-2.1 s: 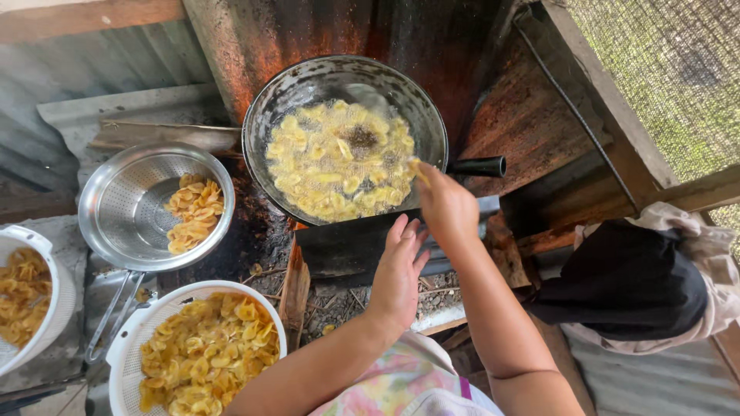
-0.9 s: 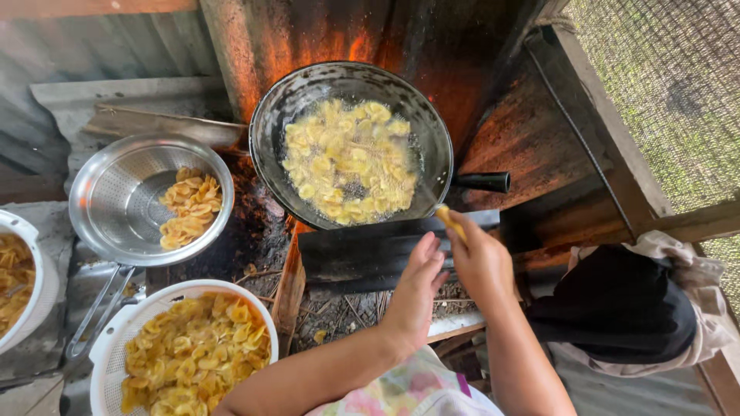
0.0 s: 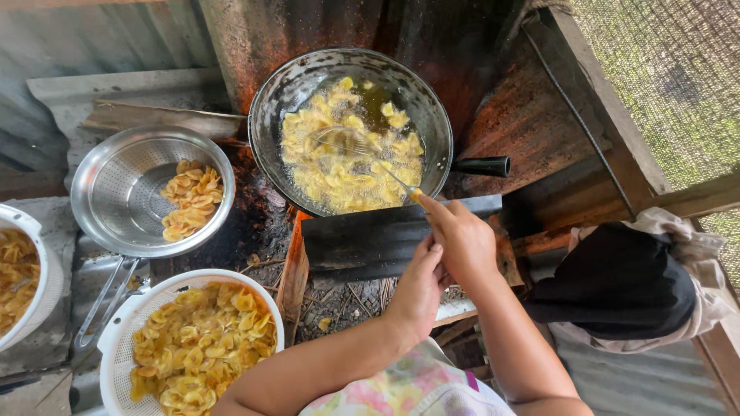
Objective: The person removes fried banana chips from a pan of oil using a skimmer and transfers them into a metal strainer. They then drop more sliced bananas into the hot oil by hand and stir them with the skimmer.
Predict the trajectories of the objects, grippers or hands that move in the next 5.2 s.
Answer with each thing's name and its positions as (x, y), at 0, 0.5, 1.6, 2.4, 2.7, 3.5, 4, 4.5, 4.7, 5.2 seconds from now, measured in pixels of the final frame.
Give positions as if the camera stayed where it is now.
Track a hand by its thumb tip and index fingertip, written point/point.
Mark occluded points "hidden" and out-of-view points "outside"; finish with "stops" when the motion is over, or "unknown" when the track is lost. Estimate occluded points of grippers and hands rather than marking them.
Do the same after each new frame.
wire skimmer with yellow handle: (390, 173) (421, 196) (388, 172) (447, 155) (406, 151) (386, 166) (448, 152) (401, 131) (372, 183) (403, 188)
batch of pale yellow banana slices: (350, 153) (351, 145) (350, 154) (351, 148) (349, 154) (352, 155) (353, 157) (342, 166) (344, 170) (351, 165)
left hand: (436, 249)/(445, 231) (436, 253)/(447, 241) (424, 237)/(422, 219) (436, 244)/(443, 228) (426, 227)/(424, 206) (428, 245)/(434, 227) (431, 244)/(435, 228) (408, 234)/(407, 214) (411, 236)/(410, 214) (436, 263)/(445, 248)
right hand: (429, 218)/(420, 194) (490, 261)/(482, 234) (426, 224)/(420, 197) (472, 213)/(475, 193) (437, 196)/(441, 178) (430, 214)/(418, 187) (476, 200)/(480, 182) (431, 181)/(434, 161) (410, 218)/(401, 193) (454, 251)/(441, 218)

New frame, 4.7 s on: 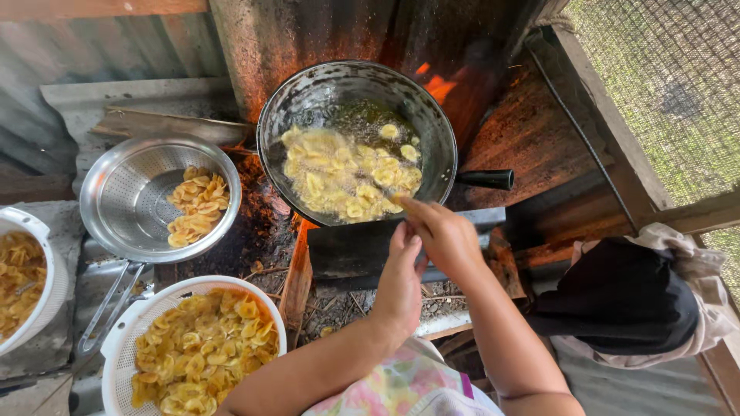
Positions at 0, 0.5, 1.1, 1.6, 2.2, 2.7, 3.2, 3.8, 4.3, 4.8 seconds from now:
wire skimmer with yellow handle: (376, 187) (407, 193) (425, 205) (415, 179) (416, 183) (446, 159) (401, 143) (405, 181) (458, 170) (419, 138)
batch of pale yellow banana slices: (349, 173) (356, 168) (364, 160) (362, 161) (359, 153) (360, 152) (355, 159) (362, 152) (362, 151) (353, 160)
left hand: (413, 241)/(413, 219) (438, 269)/(446, 255) (458, 268)/(459, 251) (441, 215)/(446, 202) (452, 229)/(463, 225) (471, 209)/(467, 205) (439, 181)/(441, 174) (460, 234)/(465, 228) (486, 242)/(483, 227) (470, 200)/(454, 184)
right hand: (412, 223)/(405, 198) (455, 257)/(444, 224) (487, 259)/(475, 231) (444, 229)/(444, 203) (456, 248)/(451, 220) (466, 217)/(463, 187) (428, 183)/(424, 157) (453, 242)/(444, 210) (477, 226)/(480, 199) (442, 183)/(442, 160)

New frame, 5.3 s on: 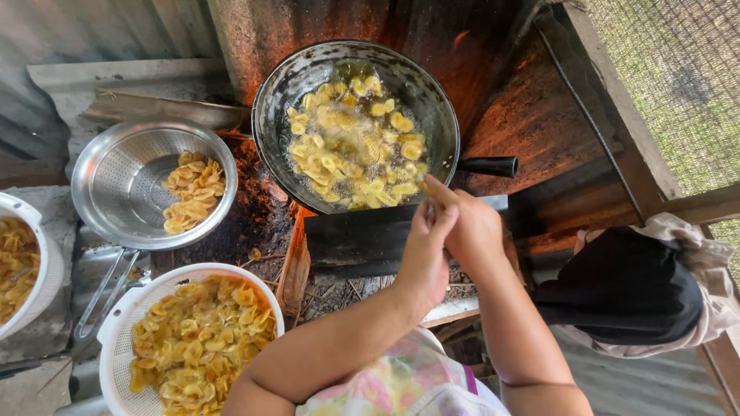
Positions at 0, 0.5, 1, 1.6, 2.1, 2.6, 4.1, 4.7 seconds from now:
wire skimmer with yellow handle: (395, 164) (442, 163) (426, 125) (389, 162) (449, 157) (426, 123) (431, 163) (467, 144)
left hand: (451, 208)/(443, 190) (457, 219)/(444, 204) (448, 210)/(426, 192) (427, 221)/(432, 206) (447, 225)/(448, 210) (446, 220)/(427, 200) (465, 257)/(472, 238) (479, 218)/(467, 196)
right hand: (432, 205)/(426, 179) (462, 205)/(463, 176) (449, 175)/(454, 153) (426, 211)/(421, 187) (468, 207)/(471, 183) (449, 174)/(452, 155) (481, 203)/(468, 177) (490, 185)/(492, 164)

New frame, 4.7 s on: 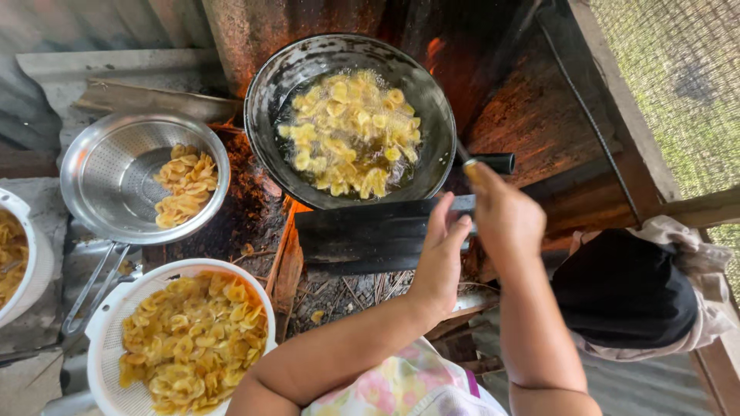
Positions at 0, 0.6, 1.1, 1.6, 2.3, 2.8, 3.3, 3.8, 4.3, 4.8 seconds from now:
wire skimmer with yellow handle: (456, 143) (398, 138) (388, 165) (419, 182) (407, 175) (405, 155) (364, 143) (390, 168) (435, 137) (368, 125)
batch of pale yellow banana slices: (350, 132) (348, 141) (345, 140) (344, 133) (340, 135) (334, 135) (332, 145) (333, 137) (345, 140) (328, 143)
left hand: (465, 220)/(455, 197) (447, 207)/(422, 184) (422, 231)/(434, 228) (420, 235)/(441, 230) (425, 235)/(441, 223) (423, 209)/(414, 188) (408, 206)/(405, 189) (416, 219)/(427, 217) (427, 224)/(429, 201) (399, 204)/(391, 186)
right hand: (478, 187)/(481, 165) (428, 176)/(427, 153) (430, 222)/(420, 192) (464, 253)/(459, 221) (455, 223)/(446, 193) (430, 198)/(433, 177) (403, 194)/(395, 165) (423, 223)/(418, 197) (453, 184)/(460, 167) (398, 154)/(392, 130)

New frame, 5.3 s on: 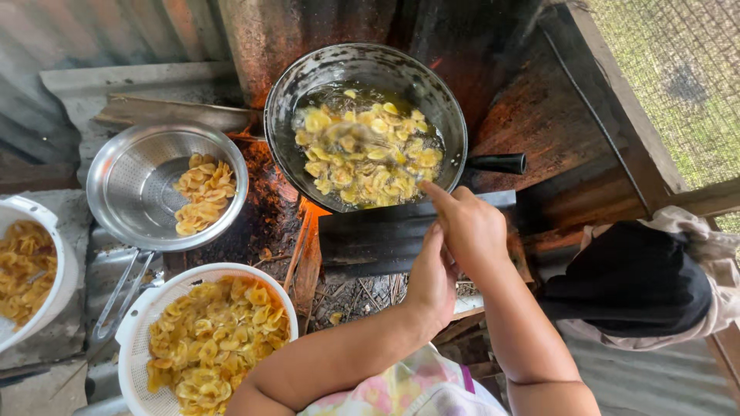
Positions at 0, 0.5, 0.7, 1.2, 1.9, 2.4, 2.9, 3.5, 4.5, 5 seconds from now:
wire skimmer with yellow handle: (397, 169) (426, 162) (457, 131) (405, 135) (429, 189) (464, 156) (421, 138) (421, 174) (445, 136) (419, 172)
batch of pale yellow banana slices: (367, 150) (365, 143) (371, 146) (353, 155) (362, 147) (363, 147) (357, 151) (366, 150) (354, 149) (350, 149)
left hand: (436, 229)/(454, 225) (431, 227)/(440, 213) (440, 231)/(442, 211) (440, 222)/(434, 201) (449, 238)/(447, 227) (451, 234)/(446, 213) (439, 219)/(430, 200) (458, 239)/(455, 225) (447, 225)/(436, 203) (448, 239)/(436, 220)
right hand: (442, 218)/(425, 187) (460, 202)/(457, 178) (475, 179)/(479, 159) (439, 171)/(439, 149) (479, 256)/(468, 224) (481, 209)/(485, 189) (445, 177)/(446, 157) (464, 229)/(453, 199) (473, 189)/(476, 170) (471, 229)/(465, 203)

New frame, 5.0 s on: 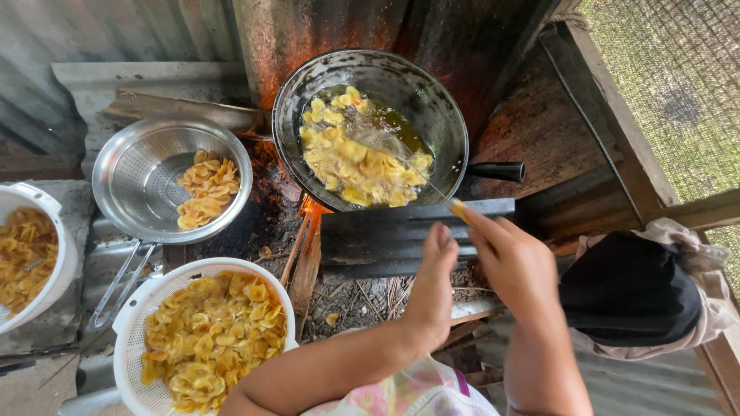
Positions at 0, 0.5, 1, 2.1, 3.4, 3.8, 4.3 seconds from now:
wire skimmer with yellow handle: (424, 179) (436, 204) (449, 220) (396, 167) (411, 165) (390, 170) (431, 142)
batch of pale yellow banana slices: (358, 154) (364, 143) (368, 146) (361, 156) (378, 153) (382, 153) (405, 146)
left hand: (449, 246)/(438, 227) (463, 261)/(464, 250) (475, 255)/(474, 241) (436, 210)/(439, 202) (431, 235)/(436, 222) (423, 229)/(438, 215) (468, 226)/(469, 207)
right hand: (472, 236)/(468, 211) (499, 275)/(483, 241) (511, 279)/(488, 241) (434, 204)/(426, 179) (470, 203)/(444, 178) (445, 203)/(421, 179) (489, 177)/(466, 155)

